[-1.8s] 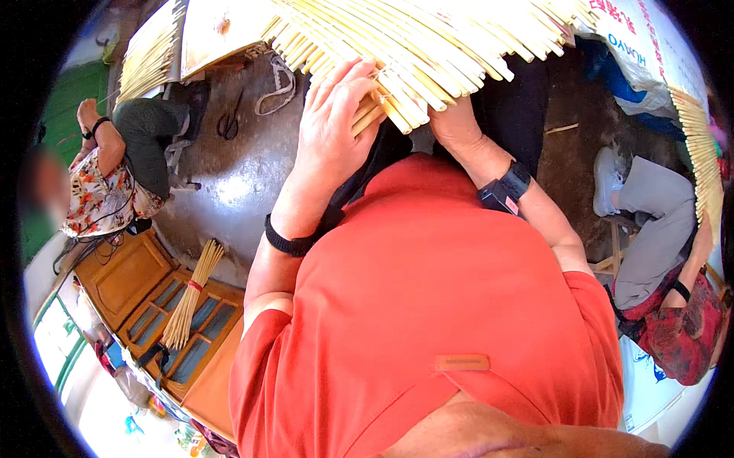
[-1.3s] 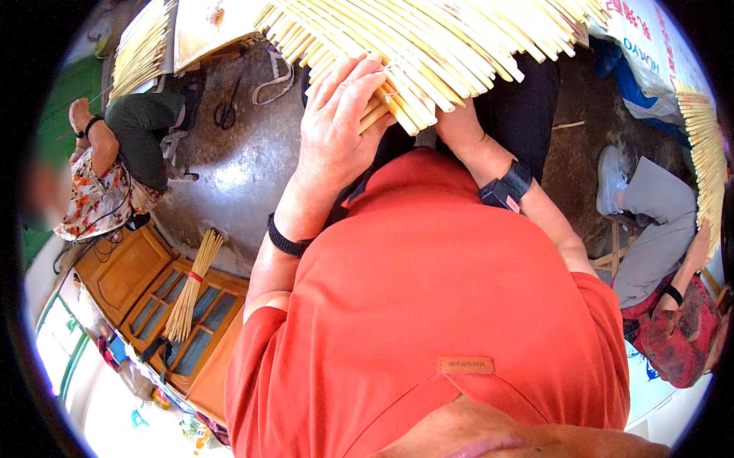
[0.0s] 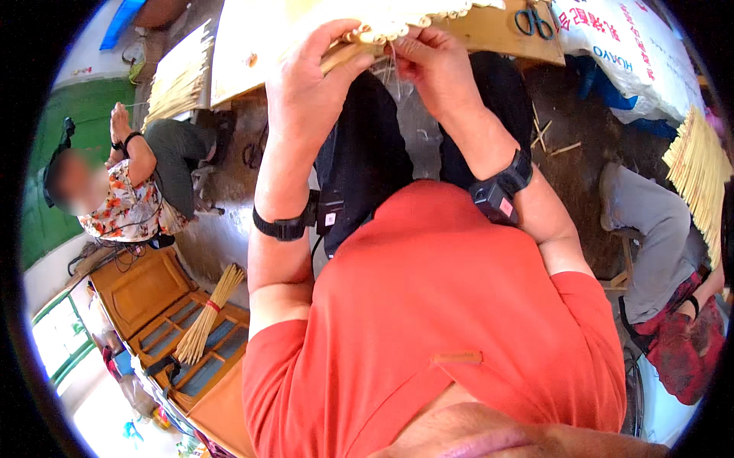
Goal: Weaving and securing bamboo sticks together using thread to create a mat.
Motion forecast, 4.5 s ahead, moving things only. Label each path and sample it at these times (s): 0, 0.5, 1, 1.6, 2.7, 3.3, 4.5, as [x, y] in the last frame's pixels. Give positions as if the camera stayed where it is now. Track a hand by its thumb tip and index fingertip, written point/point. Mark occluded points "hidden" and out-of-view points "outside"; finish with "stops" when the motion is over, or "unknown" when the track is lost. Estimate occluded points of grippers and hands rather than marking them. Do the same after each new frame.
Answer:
bamboo stick mat: [384, 9] [423, 59] [429, 54] [422, 56] [423, 34] outside outside
white thread: [393, 69] hidden hidden hidden hidden [376, 45] [391, 98]
left hand: [360, 57]/[353, 20] [394, 106]/[407, 82] [399, 113]/[407, 93] [392, 111]/[395, 97] [376, 97]/[398, 64] [335, 38]/[326, 9] [304, 66]/[298, 22]
right hand: [393, 38]/[388, 42] [424, 96]/[419, 78] [427, 107]/[420, 90] [427, 119]/[421, 103] [415, 113]/[412, 114] [406, 59]/[399, 42] [411, 106]/[391, 74]

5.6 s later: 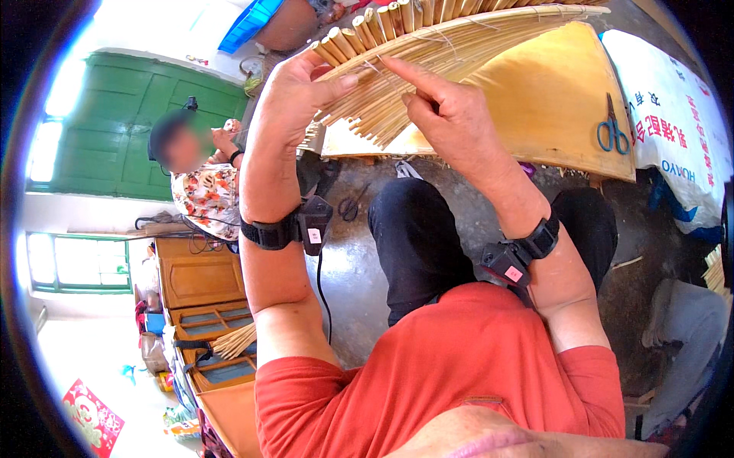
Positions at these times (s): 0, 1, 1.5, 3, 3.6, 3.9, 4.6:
bamboo stick mat: [442, 40] [419, 35] [404, 36] [403, 41] [409, 44] stops
white thread: [384, 74] [386, 58] [356, 56] [360, 65] [368, 71] stops
left hand: [357, 79]/[353, 52] [345, 54]/[341, 35] [323, 58]/[320, 42] [326, 66]/[319, 47] [336, 74]/[328, 51] stops
right hand: [411, 103]/[388, 64] [422, 97]/[405, 59] [391, 84]/[372, 50] [385, 80]/[362, 50] [394, 86]/[369, 54] stops

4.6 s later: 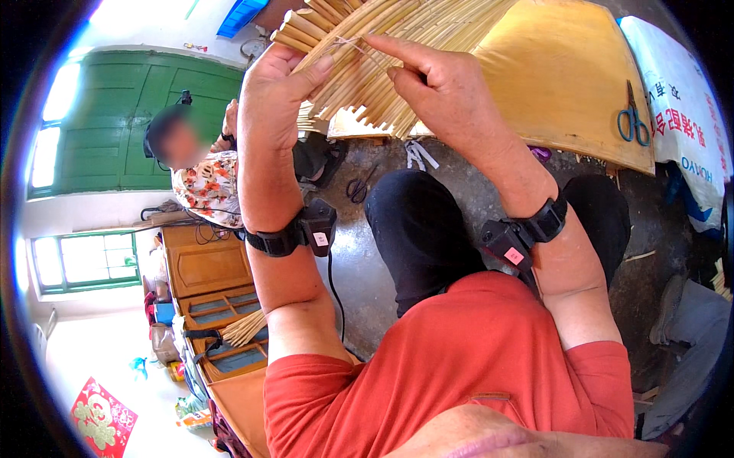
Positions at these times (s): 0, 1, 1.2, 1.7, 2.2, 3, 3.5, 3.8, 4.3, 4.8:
bamboo stick mat: [411, 25] [418, 23] [431, 24] [540, 153] [536, 166] [537, 165] [545, 166] [545, 153] [518, 114] [494, 91]
white thread: [367, 54] [378, 58] [406, 73] [517, 233] hidden hidden hidden hidden hidden hidden
left hand: [328, 55]/[319, 34] [344, 62]/[329, 35] [368, 72]/[350, 41] [494, 218]/[503, 170] [497, 229]/[520, 193] [496, 228]/[524, 194] [493, 222]/[522, 196] [470, 191]/[496, 172] [476, 175]/[498, 173] [457, 139]/[464, 131]
right hand: [396, 72]/[370, 38] [404, 73]/[378, 44] [426, 79]/[401, 50] [519, 207]/[514, 210] [526, 210]/[518, 200] [531, 205]/[527, 187] [537, 210]/[528, 179] [546, 254]/[541, 251] [514, 157]/[515, 153] [502, 179]/[498, 161]

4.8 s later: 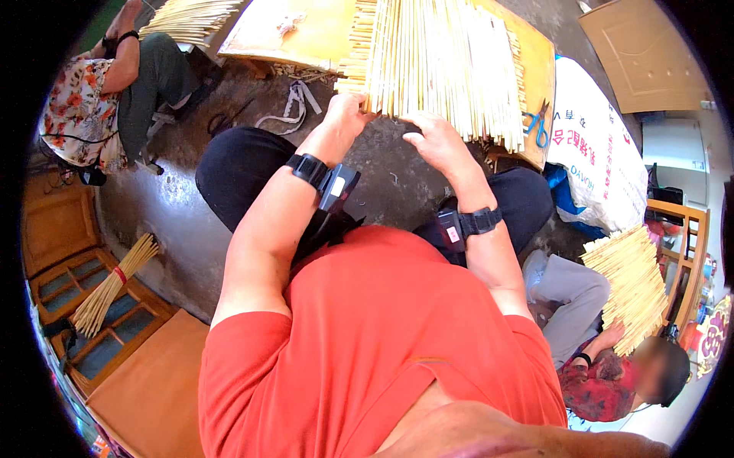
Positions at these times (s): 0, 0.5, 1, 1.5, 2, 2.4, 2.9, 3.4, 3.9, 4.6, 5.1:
bamboo stick mat: [434, 57] [431, 58] [443, 61] [453, 36] [454, 30] [450, 33] [438, 57] stops
left hand: [363, 88]/[369, 84] [360, 87]/[360, 76] [309, 69]/[296, 59] [455, 92]/[449, 66] [449, 97]/[446, 70] [453, 91]/[446, 67] [444, 73]/[442, 61] [579, 257]/[575, 262] [632, 405]/[629, 402] [653, 396]/[650, 389] [647, 397]/[644, 386]
right hand: [408, 136]/[406, 118] [431, 153]/[432, 138] [447, 120]/[451, 113] [462, 59]/[482, 48] [457, 50]/[481, 43] [464, 82]/[489, 74] [505, 142]/[512, 143] [494, 154]/[494, 147] [415, 114]/[402, 85] [434, 137]/[427, 125] [424, 146]/[417, 132]

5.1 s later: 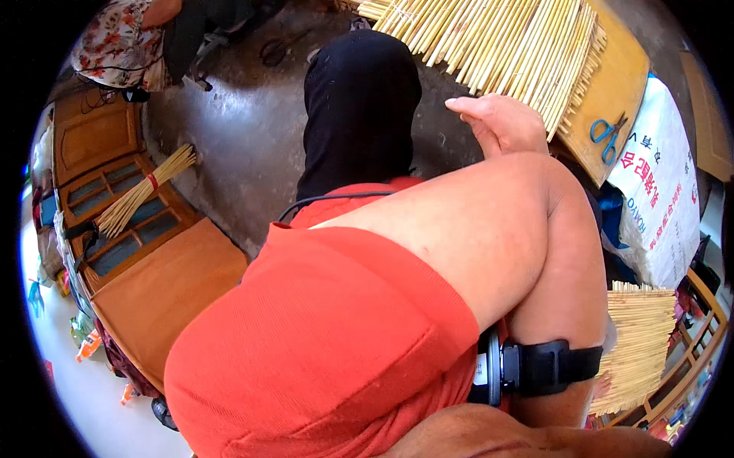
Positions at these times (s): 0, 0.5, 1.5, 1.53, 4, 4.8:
left hand: outside [524, 338]/[536, 322] [361, 27]/[346, 9] [344, 19]/outside outside [574, 161]/[569, 174]
right hand: [463, 120]/[456, 102] [535, 87]/[535, 66] [572, 142]/[574, 129] [574, 144]/[575, 130] [606, 103]/[599, 96] [548, 79]/[547, 70]

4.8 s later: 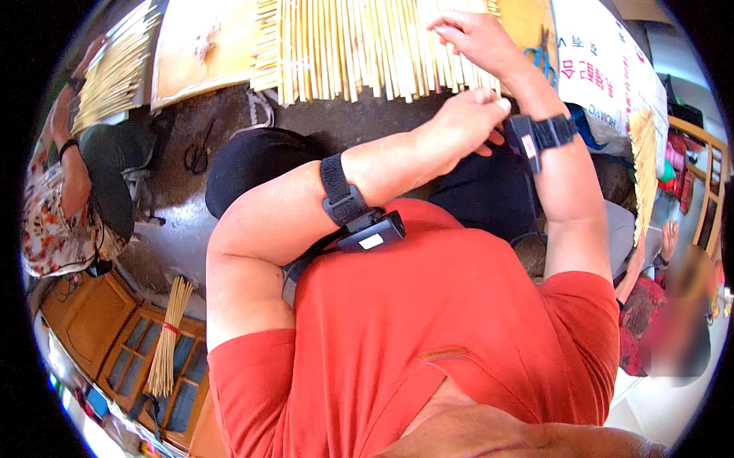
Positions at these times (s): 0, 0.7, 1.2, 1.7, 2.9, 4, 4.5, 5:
bamboo stick mat: [367, 40] [367, 40] [373, 35] [364, 38] [382, 3] outside outside [371, 21]
left hand: [507, 105]/[509, 118] [397, 113]/[386, 79] [397, 114]/[391, 96] [395, 122]/[389, 95] [388, 68]/[395, 49] [415, 36]/[406, 5] [412, 28]/outside [418, 25]/outside
right hand: [436, 33]/[431, 23] [448, 87]/[436, 49] [414, 70]/[382, 49] [380, 41]/[379, 7] [416, 32]/[426, 15] [433, 32]/[439, 9] [431, 47]/[448, 20] [425, 48]/[451, 21]

